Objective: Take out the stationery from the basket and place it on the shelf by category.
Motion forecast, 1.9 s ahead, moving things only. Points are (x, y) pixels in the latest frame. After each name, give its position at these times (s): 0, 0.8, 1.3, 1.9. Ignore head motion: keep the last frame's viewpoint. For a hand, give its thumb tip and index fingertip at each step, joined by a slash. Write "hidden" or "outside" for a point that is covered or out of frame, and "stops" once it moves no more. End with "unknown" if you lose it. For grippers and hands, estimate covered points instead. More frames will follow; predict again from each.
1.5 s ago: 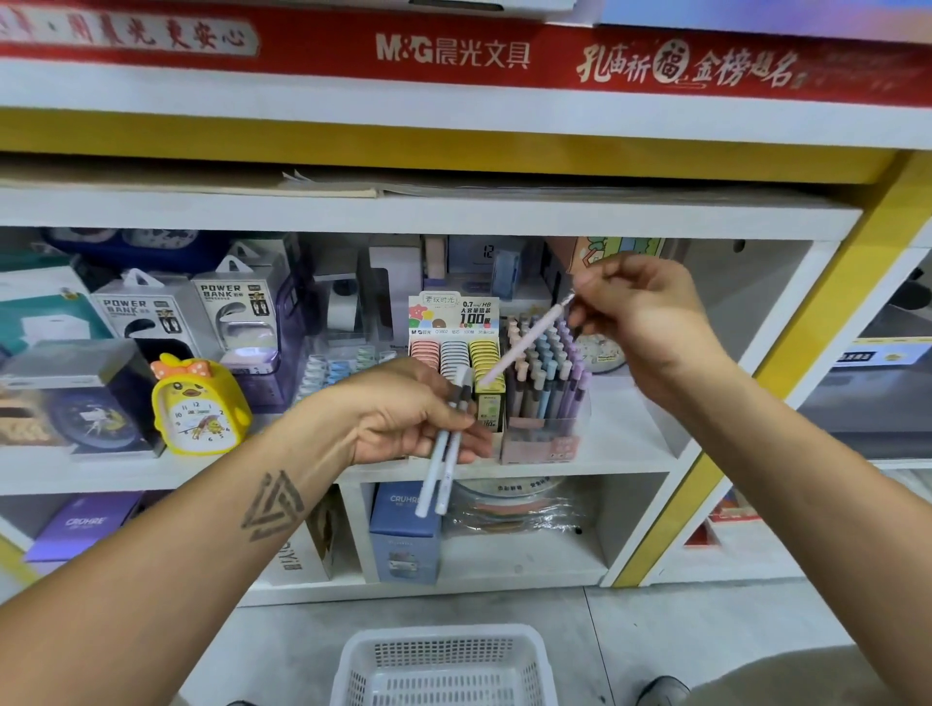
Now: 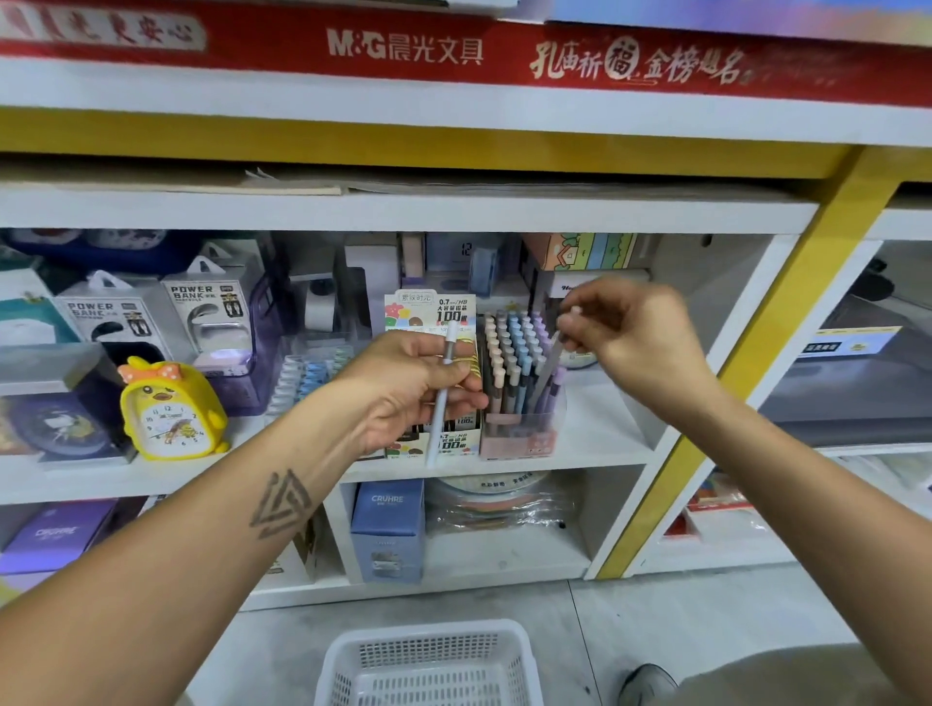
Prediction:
pale blue-grey pen: (441, 396) (466, 421) (539, 361) (513, 388)
left hand: (465, 379)/(474, 364) (484, 406)/(506, 398) (490, 379)/(496, 336) (480, 402)/(514, 351)
right hand: (560, 328)/(557, 322) (530, 357)/(529, 359) (571, 299)/(567, 302) (520, 381)/(520, 370)

